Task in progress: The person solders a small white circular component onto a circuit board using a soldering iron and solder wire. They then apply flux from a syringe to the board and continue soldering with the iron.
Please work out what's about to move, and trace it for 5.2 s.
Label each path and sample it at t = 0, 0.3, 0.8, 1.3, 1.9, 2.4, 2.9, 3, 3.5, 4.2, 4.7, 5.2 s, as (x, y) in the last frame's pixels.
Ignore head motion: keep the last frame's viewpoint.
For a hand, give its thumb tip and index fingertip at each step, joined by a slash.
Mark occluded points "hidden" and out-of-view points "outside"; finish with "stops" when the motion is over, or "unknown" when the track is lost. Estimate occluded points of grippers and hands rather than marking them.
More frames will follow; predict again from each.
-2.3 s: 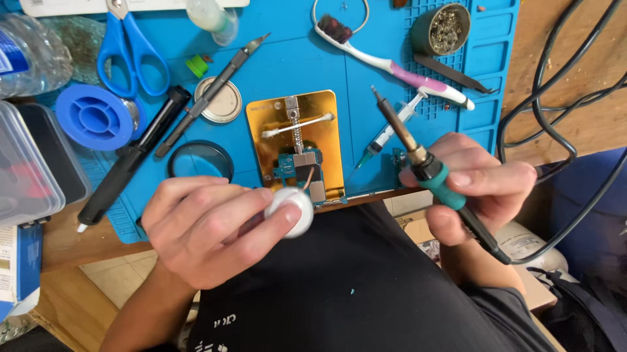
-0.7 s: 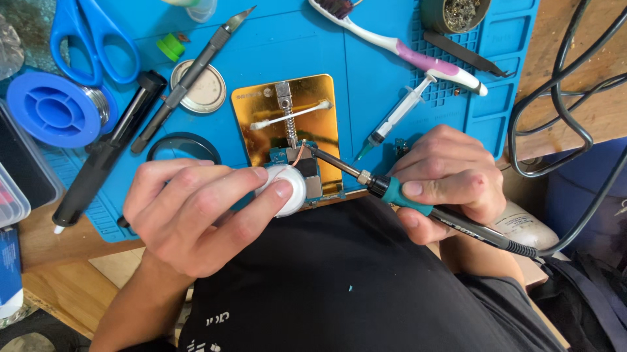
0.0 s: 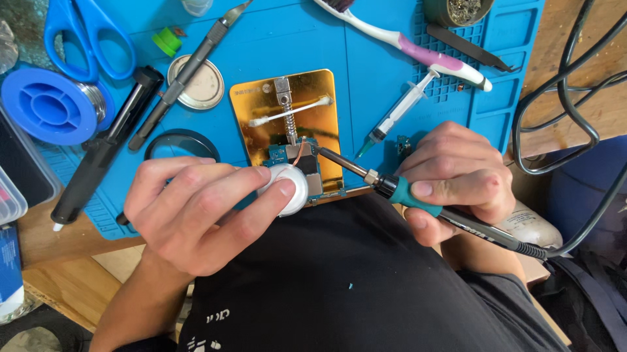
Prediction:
soldering iron with teal grip: (411, 196) (405, 194) (403, 193) (407, 194) (424, 194) (416, 195) (407, 194) (408, 194) (403, 193) stops
left hand: (271, 178)/(287, 182) (274, 179)/(289, 182) (272, 177)/(290, 179) (272, 177)/(291, 177) (281, 190)/(289, 200) (285, 180)/(290, 181) (280, 175)/(290, 182) (279, 176)/(289, 185) (274, 175)/(288, 177) stops
right hand: (410, 210)/(428, 190) (402, 209)/(418, 189) (399, 208)/(415, 187) (402, 208)/(421, 187) (422, 211)/(444, 186) (416, 210)/(434, 188) (402, 207)/(423, 185) (402, 207)/(422, 186) (397, 209)/(413, 188) stops

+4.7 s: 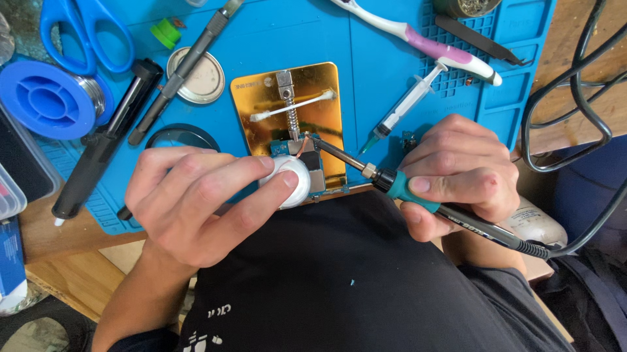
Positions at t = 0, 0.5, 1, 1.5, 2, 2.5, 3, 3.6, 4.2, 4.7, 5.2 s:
soldering iron with teal grip: (410, 191) (408, 189) (408, 190) (409, 190) (410, 190) (412, 190) (410, 189) (411, 189) (430, 190) (443, 185) (437, 186)
white round spool of desoldering braid: (286, 182) (284, 181) (285, 182) (300, 183) (300, 183) (301, 182) (301, 182) (300, 185) (289, 176) (287, 177) (274, 177)
left hand: (276, 174)/(292, 175) (277, 172)/(291, 173) (277, 170)/(292, 173) (304, 203)/(306, 181) (310, 210)/(306, 178) (314, 213)/(307, 172) (315, 213)/(309, 172) (306, 213)/(305, 182) (295, 181)/(299, 177) (298, 182)/(296, 178) (271, 175)/(289, 179)
right hand: (405, 206)/(424, 185) (402, 203)/(421, 185) (401, 202)/(420, 184) (402, 202)/(421, 184) (405, 200)/(423, 183) (407, 201)/(426, 185) (404, 201)/(423, 182) (407, 203)/(425, 184) (426, 205)/(447, 182) (445, 198)/(467, 174) (435, 201)/(461, 176)

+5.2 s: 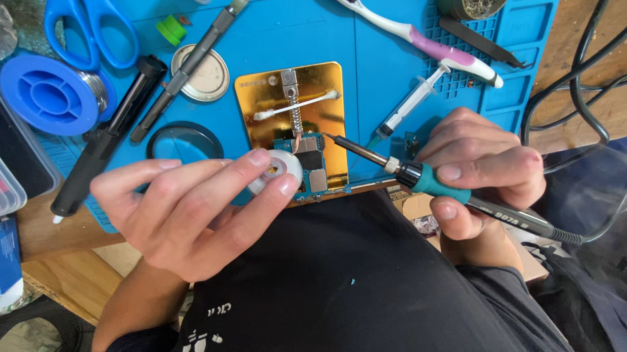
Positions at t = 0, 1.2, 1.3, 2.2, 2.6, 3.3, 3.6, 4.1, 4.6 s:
soldering iron with teal grip: (438, 185) (415, 188) (415, 188) (426, 181) (425, 181) (439, 186) (449, 183) (423, 183) (421, 183)
white round spool of desoldering braid: (276, 173) (285, 174) (285, 174) (288, 176) (288, 176) (284, 183) (253, 190) (218, 183) (222, 172)
left hand: (273, 171)/(291, 176) (280, 174)/(301, 175) (280, 175)/(300, 175) (302, 174)/(304, 177) (299, 171)/(303, 177) (291, 184)/(299, 194) (242, 173)/(266, 199) (218, 184)/(225, 187) (230, 178)/(231, 174)
right hand: (435, 199)/(461, 175) (411, 200)/(432, 179) (410, 199)/(432, 179) (420, 196)/(439, 172) (417, 196)/(438, 173) (437, 201)/(456, 176) (448, 199)/(468, 170) (419, 195)/(437, 174) (416, 198)/(437, 175)

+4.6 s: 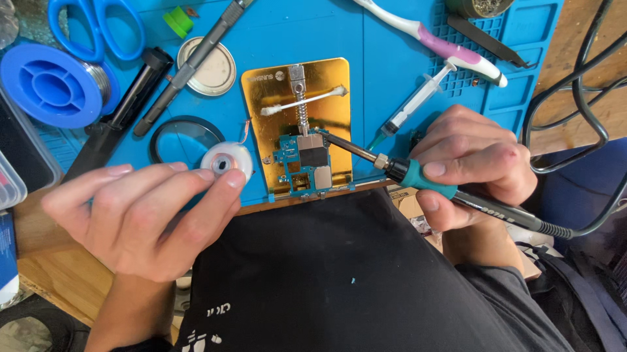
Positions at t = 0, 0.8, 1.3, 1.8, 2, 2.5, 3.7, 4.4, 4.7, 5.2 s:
white round spool of desoldering braid: (226, 166) (227, 158) (226, 154) (228, 147) (230, 145) (235, 129) (235, 128) (235, 128) (238, 133) (238, 133)
left hand: (234, 173)/(236, 169) (223, 164)/(237, 167) (218, 159)/(235, 163) (212, 155)/(239, 161) (219, 153)/(240, 162) (220, 138)/(232, 160) (224, 139)/(231, 151) (217, 147)/(230, 157) (253, 197)/(238, 189) (115, 234)/(119, 222)
right hand: (420, 195)/(442, 172) (413, 200)/(432, 182) (410, 201)/(430, 184) (411, 200)/(432, 182) (411, 198)/(431, 182) (412, 201)/(434, 183) (413, 198)/(433, 183) (411, 198)/(433, 180) (413, 200)/(434, 180) (422, 200)/(441, 186)

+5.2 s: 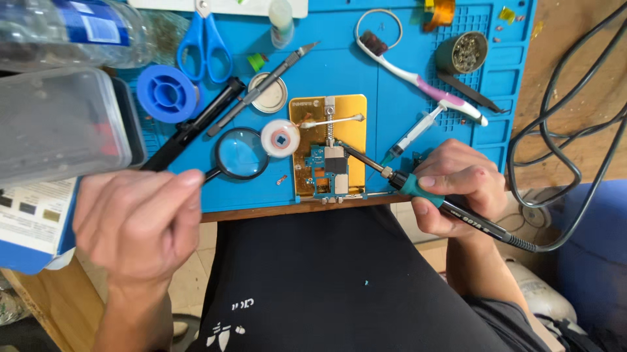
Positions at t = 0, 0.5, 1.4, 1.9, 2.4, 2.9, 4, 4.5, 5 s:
soldering iron with teal grip: (419, 190) (421, 191) (420, 191) (418, 192) (430, 196) (429, 183) (422, 180) (450, 160) (440, 135)
black curved tweezers: (468, 92) (468, 92) (468, 92) (485, 106) (402, 116) (291, 128) (285, 172) (285, 171) (296, 172)
left hand: (189, 187)/(194, 179) (212, 171)/(208, 164) (346, 103)/(356, 122) (463, 55)/(440, 92) outside/(478, 48) (292, 135)/(260, 151) (279, 171)/(269, 160) (274, 168)/(271, 153) (261, 161)/(286, 156)
right hand: (416, 196)/(431, 185) (416, 200)/(432, 187) (414, 197)/(427, 187) (413, 202)/(425, 188) (427, 206)/(438, 191) (426, 193)/(436, 179) (418, 187)/(431, 176) (436, 179)/(462, 149) (461, 135)/(448, 127)

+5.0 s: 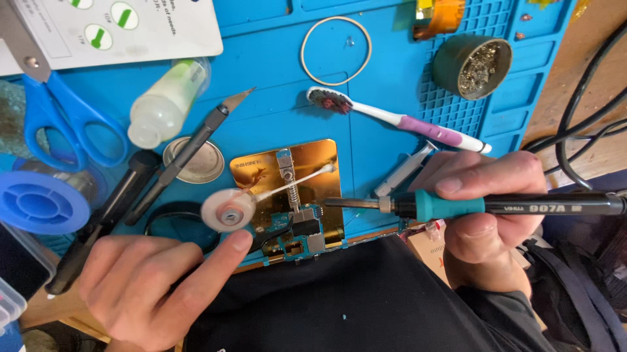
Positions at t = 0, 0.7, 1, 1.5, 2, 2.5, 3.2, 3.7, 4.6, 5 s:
soldering iron with teal grip: (446, 206) (438, 208) (438, 209) (437, 213) (436, 215) (437, 215) (436, 216) (441, 223) (420, 242) (416, 248)
black curved tweezers: (263, 239) (259, 235) (260, 233) (258, 232) (262, 229) (263, 231) (263, 230) (258, 229) (250, 226) (248, 228)
left hand: (212, 254)/(245, 237) (224, 241)/(245, 232) (224, 238)/(245, 229) (224, 243)/(248, 228) (235, 241)/(251, 222) (238, 237)/(250, 226) (243, 226)/(249, 222) (235, 243)/(245, 218) (228, 233)/(236, 214) (227, 233)/(236, 214)
right hand: (477, 224)/(455, 186) (467, 228)/(442, 186) (462, 226)/(441, 187) (459, 238)/(447, 195) (458, 239)/(438, 194) (459, 240)/(437, 196) (461, 240)/(450, 194) (463, 250)/(447, 206) (438, 271)/(441, 231) (426, 279)/(440, 239)

